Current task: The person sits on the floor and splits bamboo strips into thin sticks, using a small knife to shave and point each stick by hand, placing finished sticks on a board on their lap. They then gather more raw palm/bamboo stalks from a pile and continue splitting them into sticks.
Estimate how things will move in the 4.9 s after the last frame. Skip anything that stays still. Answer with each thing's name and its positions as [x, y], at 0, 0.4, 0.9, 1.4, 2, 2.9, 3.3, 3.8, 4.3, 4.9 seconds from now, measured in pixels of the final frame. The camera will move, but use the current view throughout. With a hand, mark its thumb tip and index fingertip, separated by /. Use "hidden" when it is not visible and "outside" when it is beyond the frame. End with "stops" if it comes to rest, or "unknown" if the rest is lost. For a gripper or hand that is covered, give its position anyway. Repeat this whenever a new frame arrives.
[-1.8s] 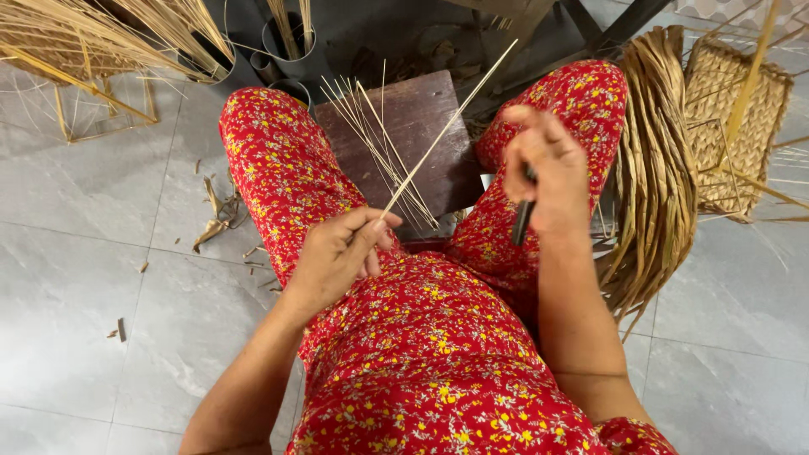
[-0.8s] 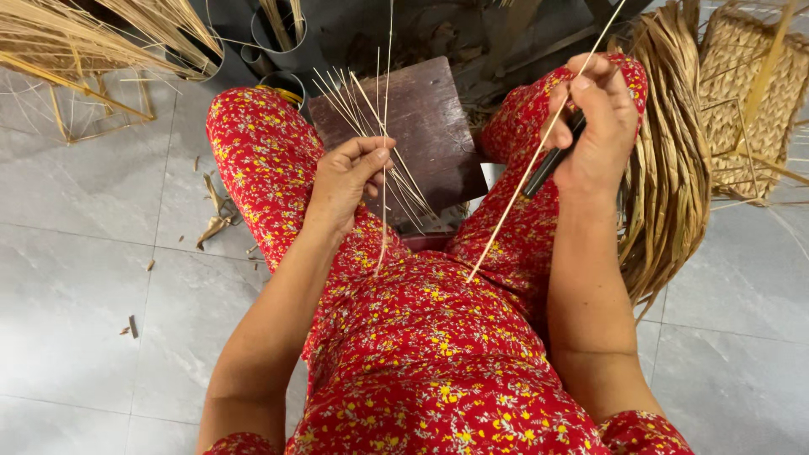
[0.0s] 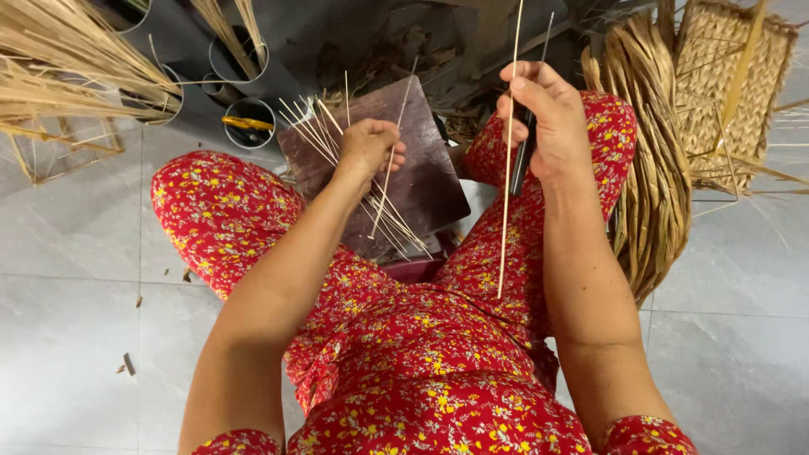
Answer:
small black-handled knife: [530, 120] [572, 15] [505, 29] [467, 50] [462, 82] [434, 97] [456, 87] [436, 93] [481, 72] [442, 85]
thin bamboo stick: [511, 145] [513, 41] outside outside outside outside outside outside outside outside
curled bamboo shaving: hidden hidden hidden hidden hidden hidden hidden hidden [486, 52] [441, 86]
left hand: [398, 127]/[401, 126] [461, 93]/[474, 98] [412, 78]/[429, 69] [400, 79]/[411, 75] [416, 75]/[421, 75] [409, 79]/[408, 75] [403, 86]/[397, 90] [410, 84]/[405, 88] [404, 104]/[391, 115] [411, 92]/[406, 96]
right hand: [515, 79]/[509, 75] outside outside [459, 38]/[437, 5] [455, 61]/[437, 22] [428, 90]/[412, 75] [448, 70]/[433, 44] [430, 87]/[421, 82] [474, 48]/[465, 49] [438, 73]/[433, 73]

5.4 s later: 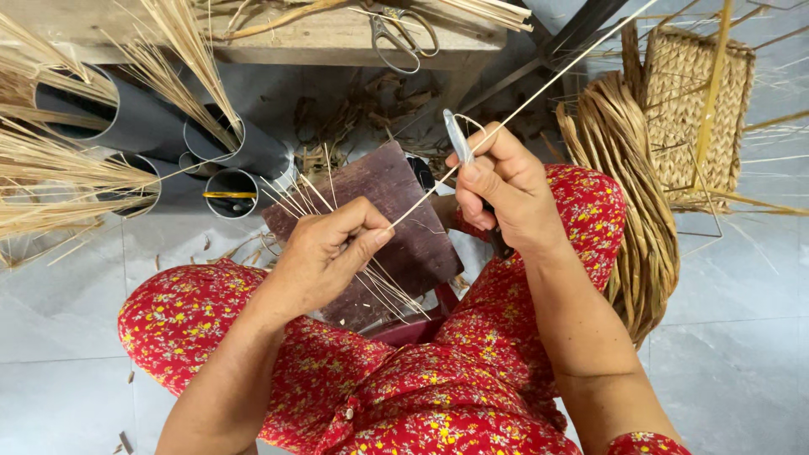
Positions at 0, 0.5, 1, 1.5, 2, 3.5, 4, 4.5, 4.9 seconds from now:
small black-handled knife: [478, 187] [428, 210] [444, 202] [517, 161] [486, 172] [447, 191] [438, 209] [429, 219] [429, 223]
thin bamboo stick: [512, 116] [497, 105] [490, 117] [469, 156] [449, 165] [418, 195] [420, 199] [404, 190] [397, 198]
curled bamboo shaving: [470, 121] [403, 142] [429, 136] [476, 61] [410, 148] [365, 221] [399, 287] [452, 260] [484, 146]
left hand: [386, 232]/[380, 233] [399, 211]/[399, 211] [388, 220]/[384, 224] [380, 226]/[377, 229] [391, 217]/[399, 212] [401, 200]/[411, 196] [405, 202]/[420, 178] [393, 199]/[406, 173] [393, 197]/[406, 178]
right hand: [468, 166]/[460, 163] [422, 199]/[417, 191] [439, 181]/[429, 179] [496, 141]/[490, 138] [472, 150]/[475, 137] [428, 194]/[463, 171] [418, 216]/[436, 192] [408, 225]/[412, 192] [428, 221]/[422, 190]

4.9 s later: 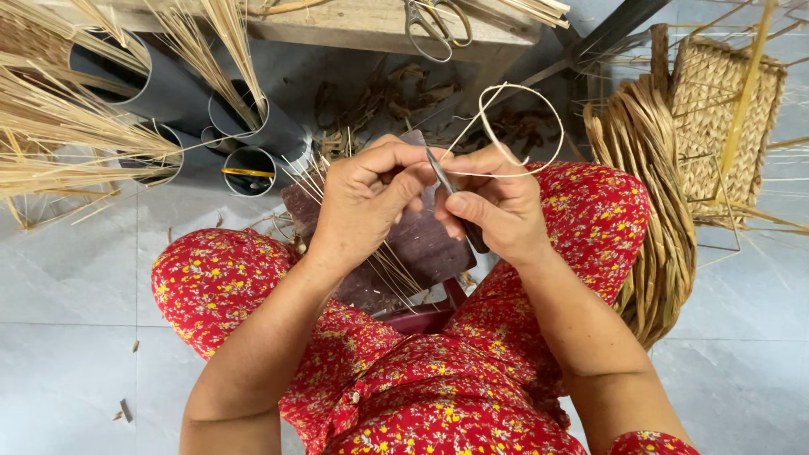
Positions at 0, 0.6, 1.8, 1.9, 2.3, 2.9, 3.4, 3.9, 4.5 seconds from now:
small black-handled knife: [458, 202] [537, 146] [463, 208] [457, 209] [474, 194] [465, 207] [519, 179] [464, 202] [504, 180]
thin bamboo stick: [427, 174] [412, 177] [419, 188] [419, 189] [426, 214] [418, 216] [412, 207] [416, 204] [409, 199]
curled bamboo shaving: [521, 126] [654, 103] hidden hidden hidden hidden hidden hidden hidden
left hand: [423, 173]/[438, 155] [421, 166]/[432, 157] [422, 177]/[426, 176] [421, 179]/[424, 178] [429, 197]/[428, 197] [432, 200]/[425, 207] [424, 196]/[418, 203] [426, 195]/[417, 199] [419, 186]/[411, 192]
right hand: [456, 199]/[453, 168] [547, 134]/[551, 108] [452, 196]/[436, 155] [445, 201]/[434, 160] [464, 184]/[455, 159] [460, 197]/[450, 181] [512, 164]/[507, 130] [458, 191]/[448, 171] [499, 163]/[491, 125]

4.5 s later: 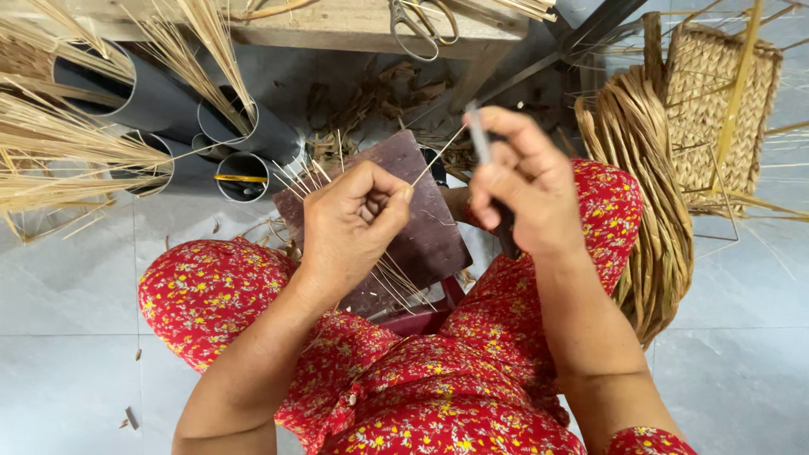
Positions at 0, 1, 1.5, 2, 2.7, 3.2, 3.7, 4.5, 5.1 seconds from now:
small black-handled knife: [492, 183] [518, 160] [510, 161] [612, 158] [404, 208] [256, 211] [163, 172] [140, 156] [133, 157]
thin bamboo stick: [398, 205] [462, 150] [435, 170] [316, 133] [275, 109] [133, 190] [73, 195] [27, 144] [20, 143]
bunch of pale bamboo strips: [341, 157] [341, 157] [341, 157] [341, 157] [341, 157] [341, 157] [341, 157] [341, 157] [333, 122]
bunch of dried brown stalks: hidden hidden hidden hidden hidden hidden [417, 237] [403, 228] [407, 225]
left hand: [408, 191]/[399, 198] [413, 196]/[419, 191] [405, 197]/[410, 192] [314, 159]/[324, 162] [347, 167]/[368, 180] [112, 173]/[172, 194] [24, 156]/[80, 172] [20, 122]/[93, 135] [25, 123]/[99, 137]
right hand: [487, 167]/[477, 128] [533, 126]/[498, 105] [499, 153]/[480, 126] [645, 103]/[624, 101] [410, 167]/[395, 145] unknown

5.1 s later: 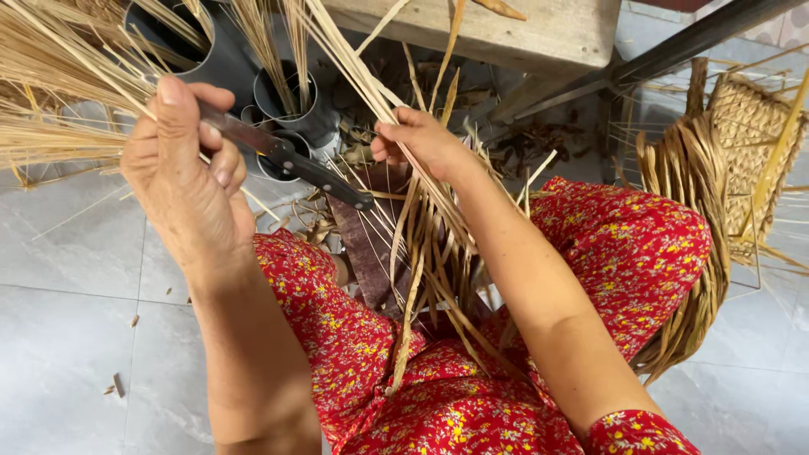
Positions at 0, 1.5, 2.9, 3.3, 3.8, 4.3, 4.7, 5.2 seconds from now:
small black-handled knife: [263, 143] [307, 134] [404, 274] [403, 288] [417, 292] stops
bunch of dried brown stalks: [436, 240] [436, 240] [436, 240] [449, 226] [445, 218] [449, 223] [448, 219] [490, 203]
left hand: [157, 91]/[217, 114] [202, 105]/[246, 132] [388, 238]/[362, 209] [390, 234]/[362, 211] [421, 227]/[405, 215] [430, 242]/[434, 221] [417, 243]/[424, 230] [432, 250]/[427, 238]

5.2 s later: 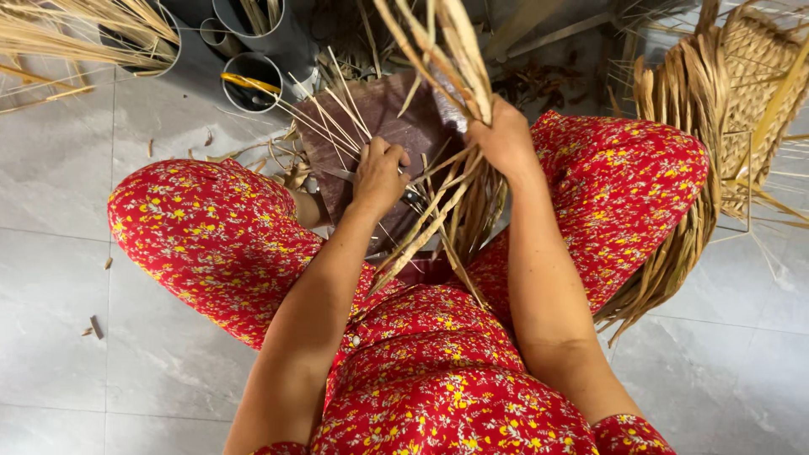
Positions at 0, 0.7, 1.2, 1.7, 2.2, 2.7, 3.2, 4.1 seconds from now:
bunch of dried brown stalks: [478, 126] [639, 95] [564, 101] [575, 86] [523, 79] [478, 87] [539, 76] [421, 66]
single dried stalk: hidden [434, 207] [445, 206] [416, 176] [369, 105] [400, 136] [161, 99] hidden
left hand: [412, 174]/[407, 159] [396, 159]/[401, 147] [437, 167]/[423, 175] [411, 123]/[413, 131] outside [489, 107]/[480, 59] [182, 33]/outside [451, 60]/[432, 32]
right hand: [470, 122]/[472, 105] [622, 86]/[617, 80] [543, 96]/[546, 83] [555, 97]/[557, 84] [513, 102]/[520, 87] [473, 125]/[477, 84] [528, 76]/[531, 58] [437, 119]/[455, 21]

